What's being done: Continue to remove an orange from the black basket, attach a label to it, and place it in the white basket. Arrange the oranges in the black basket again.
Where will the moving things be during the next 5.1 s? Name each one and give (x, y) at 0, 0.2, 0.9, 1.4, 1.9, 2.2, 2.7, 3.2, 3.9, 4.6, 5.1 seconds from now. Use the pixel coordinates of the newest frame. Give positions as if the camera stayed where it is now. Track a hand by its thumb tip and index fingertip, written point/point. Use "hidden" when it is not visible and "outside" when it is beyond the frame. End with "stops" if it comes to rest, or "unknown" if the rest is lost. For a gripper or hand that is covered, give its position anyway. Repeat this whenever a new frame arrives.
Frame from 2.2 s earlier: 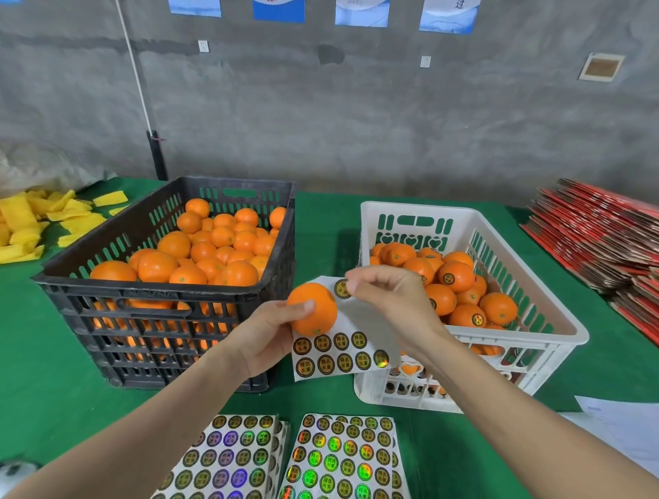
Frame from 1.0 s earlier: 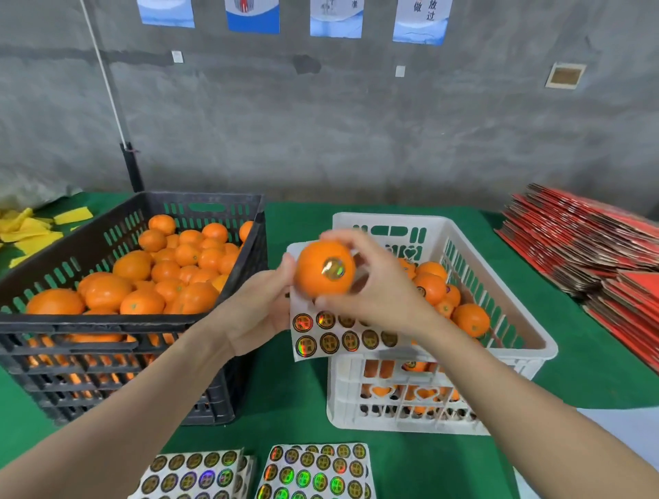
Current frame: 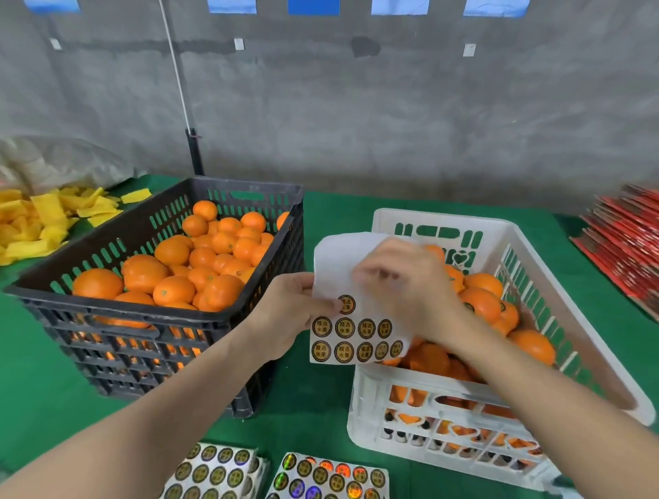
white sticker sheet: (356, 300) (351, 328) (314, 383) (314, 404) (329, 498) (321, 476) stops
orange: (223, 292) (223, 292) (223, 292) (224, 292) (227, 245) (248, 264) (274, 309) (291, 324) (344, 325) (432, 253) (418, 255)
round holographic sticker: (346, 303) (335, 325) (288, 265) (283, 312) (278, 384) (278, 327) (290, 301) (300, 331) (349, 330) (436, 251) hidden
left hand: (337, 311)/(344, 295) (324, 327)/(334, 319) (274, 365)/(282, 357) (232, 302)/(239, 275) (233, 234)/(230, 237) (242, 240)/(247, 239) (266, 287)/(294, 292) (284, 300)/(310, 315) (345, 292)/(359, 313) (412, 314)/(423, 326) (374, 279)/(387, 282)
right hand: (363, 268)/(359, 271) (334, 325)/(328, 314) (273, 331)/(284, 271) (272, 368)/(285, 312) (279, 449)/(279, 383) (284, 350)/(277, 329) (295, 294)/(283, 299) (301, 318)/(300, 326) (321, 329)/(334, 289) (425, 256)/(435, 234) (367, 208)/(376, 190)

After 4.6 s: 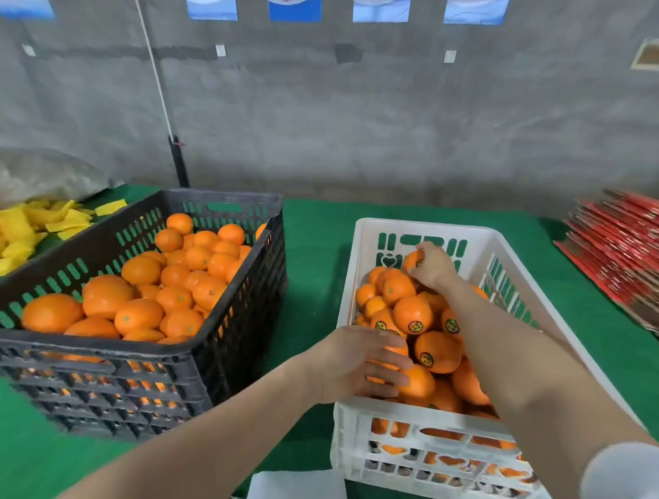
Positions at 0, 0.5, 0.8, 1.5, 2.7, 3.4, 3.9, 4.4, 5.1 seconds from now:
white sticker sheet: (297, 487) (297, 487) (297, 487) (297, 487) outside outside outside (295, 396) (308, 399)
orange: (416, 263) (402, 265) stops
orange: hidden hidden (207, 259) (144, 269) outside (282, 492) (272, 470) (181, 437) (225, 437)
round holographic sticker: hidden hidden hidden hidden hidden hidden hidden (284, 464) (309, 445)
left hand: (392, 337)/(404, 349) (349, 302)/(362, 305) (175, 252)/(189, 260) (140, 260)/(162, 260) outside (292, 486)/(285, 479) (293, 470)/(267, 479) (150, 442)/(244, 412) (168, 477)/(280, 393)
right hand: (408, 268)/(418, 245) (344, 222)/(353, 202) (198, 265)/(201, 255) (136, 286)/(142, 242) outside outside outside/(310, 462) (314, 424)/(301, 416) (299, 450)/(302, 425)

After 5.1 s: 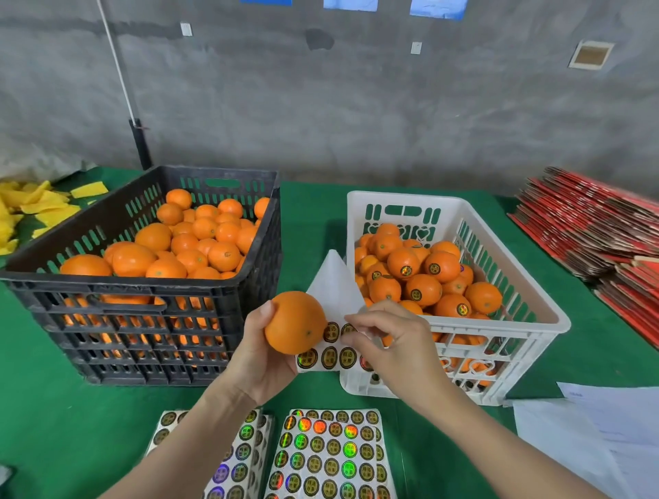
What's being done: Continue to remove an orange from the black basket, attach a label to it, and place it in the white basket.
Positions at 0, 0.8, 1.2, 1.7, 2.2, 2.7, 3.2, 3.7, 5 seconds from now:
white sticker sheet: (335, 317) (338, 317) (325, 297) (330, 298) (353, 255) (347, 257) (326, 278) (290, 308) (314, 428)
orange: (295, 322) (292, 313) (323, 325) (324, 328) (406, 221) hidden hidden hidden hidden
round holographic sticker: (349, 331) (356, 318) (340, 325) (336, 332) (415, 221) hidden hidden hidden hidden
round holographic sticker: hidden hidden hidden hidden hidden (364, 268) (347, 277) (310, 306) hidden
round holographic sticker: hidden hidden hidden hidden hidden (345, 271) (327, 283) (291, 308) (274, 435)
round holographic sticker: hidden hidden hidden hidden hidden (326, 271) (309, 288) (272, 311) (258, 426)
left hand: (279, 325)/(319, 305) (285, 308)/(315, 302) (327, 332)/(337, 320) (329, 334)/(331, 331) (349, 268)/(365, 256) (353, 279)/(315, 216) (340, 269)/(344, 271) (295, 291)/(287, 289) (171, 277)/(159, 273)
right hand: (342, 336)/(343, 319) (357, 320)/(358, 322) (337, 317)/(342, 321) (328, 323)/(331, 274) (397, 220)/(407, 194) (413, 220)/(423, 204) (342, 281)/(345, 264) (312, 301)/(312, 301) (279, 377)/(275, 323)

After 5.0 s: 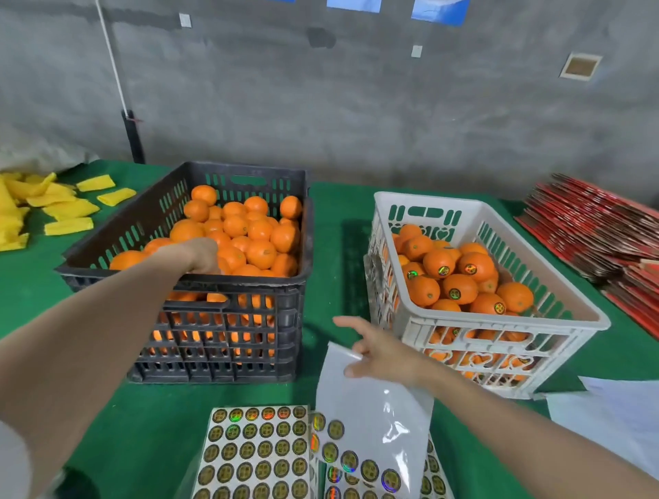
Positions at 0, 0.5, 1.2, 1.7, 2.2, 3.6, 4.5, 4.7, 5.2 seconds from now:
white sticker sheet: (371, 422) (367, 435) (367, 435) (367, 435) (367, 435) (350, 383) (339, 388) (339, 385) (350, 401)
orange: (214, 268) (229, 224) (377, 290) (403, 322) (440, 230) (476, 235) hidden hidden hidden
round holographic sticker: hidden (333, 321) (407, 301) (411, 324) (438, 226) (475, 226) hidden hidden hidden
round holographic sticker: (336, 429) (345, 452) (345, 452) (345, 452) (345, 452) (354, 396) (342, 399) (341, 388) (333, 316)
round holographic sticker: (319, 421) (330, 453) (330, 453) (330, 453) (330, 453) (336, 398) (323, 402) (317, 401) (303, 400)
left hand: (216, 275)/(206, 270) (232, 220)/(219, 222) (382, 236)/(391, 289) (407, 266)/(432, 321) (370, 265)/(393, 297) (351, 379)/(364, 378) (327, 391)/(330, 385) (325, 389)/(337, 384) (319, 329)/(313, 337)
right hand: (343, 372)/(331, 320) (348, 365)/(333, 322) (406, 289)/(415, 295) (413, 311)/(428, 257) (436, 224)/(440, 209) (360, 379)/(350, 371) (348, 396)/(346, 398) (344, 387)/(340, 381) (340, 361)/(332, 315)

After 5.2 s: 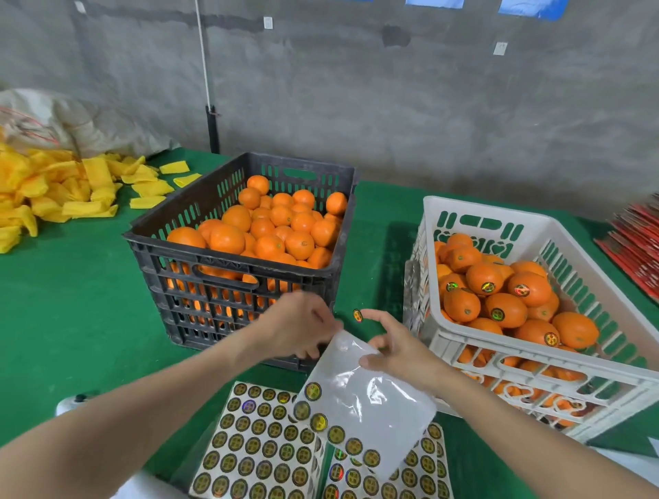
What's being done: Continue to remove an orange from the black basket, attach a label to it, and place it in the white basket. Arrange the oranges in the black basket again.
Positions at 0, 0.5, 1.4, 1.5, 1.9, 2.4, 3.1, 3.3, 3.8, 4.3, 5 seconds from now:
white sticker sheet: (362, 403) (377, 406) (376, 421) stops
orange: (227, 239) (227, 242) (339, 221) (355, 233) (385, 258) (420, 259) (488, 255) (502, 254) stops
orange: hidden hidden hidden hidden hidden hidden hidden hidden hidden (265, 259) (334, 231)
round holographic sticker: (357, 315) (347, 318) (387, 257) (391, 254) (428, 261) (483, 261) hidden hidden hidden hidden hidden
round holographic sticker: (313, 391) (321, 409) (334, 453) stops
left hand: (337, 324)/(331, 331) (237, 251)/(229, 235) (333, 196)/(352, 214) (353, 208)/(372, 225) (393, 240)/(419, 252) (449, 244)/(477, 257) (475, 264)/(493, 276) (455, 247)/(469, 253) unknown
right hand: (356, 360)/(356, 314) (353, 363)/(344, 316) (388, 254)/(387, 255) (390, 250)/(391, 252) (421, 254)/(423, 258) (455, 259)/(466, 220) (503, 240)/(531, 214) (458, 182)/(476, 160) (297, 263)/(270, 251) (288, 270)/(267, 252) (368, 247)/(368, 245)

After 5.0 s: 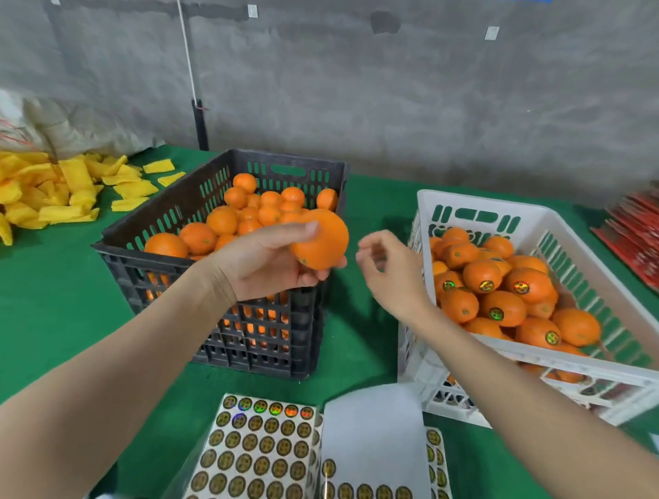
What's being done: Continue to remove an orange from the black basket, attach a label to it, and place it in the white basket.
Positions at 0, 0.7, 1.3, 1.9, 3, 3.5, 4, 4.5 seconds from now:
white sticker sheet: (374, 446) (381, 390) (421, 314) (437, 315) (403, 395) (443, 395) (464, 300) (462, 290)
orange: (319, 239) (339, 342) (367, 301) (385, 295) (393, 315) (443, 309) (534, 243) (565, 236)
round holographic sticker: (328, 468) (329, 412) (375, 350) (391, 347) (415, 322) (442, 317) hidden hidden
left hand: (323, 233)/(344, 234) (343, 316)/(342, 322) (360, 273)/(373, 285) (385, 266)/(392, 285) (397, 257)/(406, 311) (431, 233)/(466, 285) (438, 279)/(422, 243) (436, 250)/(437, 257)
right hand: (359, 251)/(359, 248) (385, 333)/(369, 329) (372, 341)/(368, 335) (386, 341)/(392, 343) (400, 309)/(408, 313) (419, 336)/(421, 225) (522, 240)/(530, 236) (452, 244)/(450, 252)

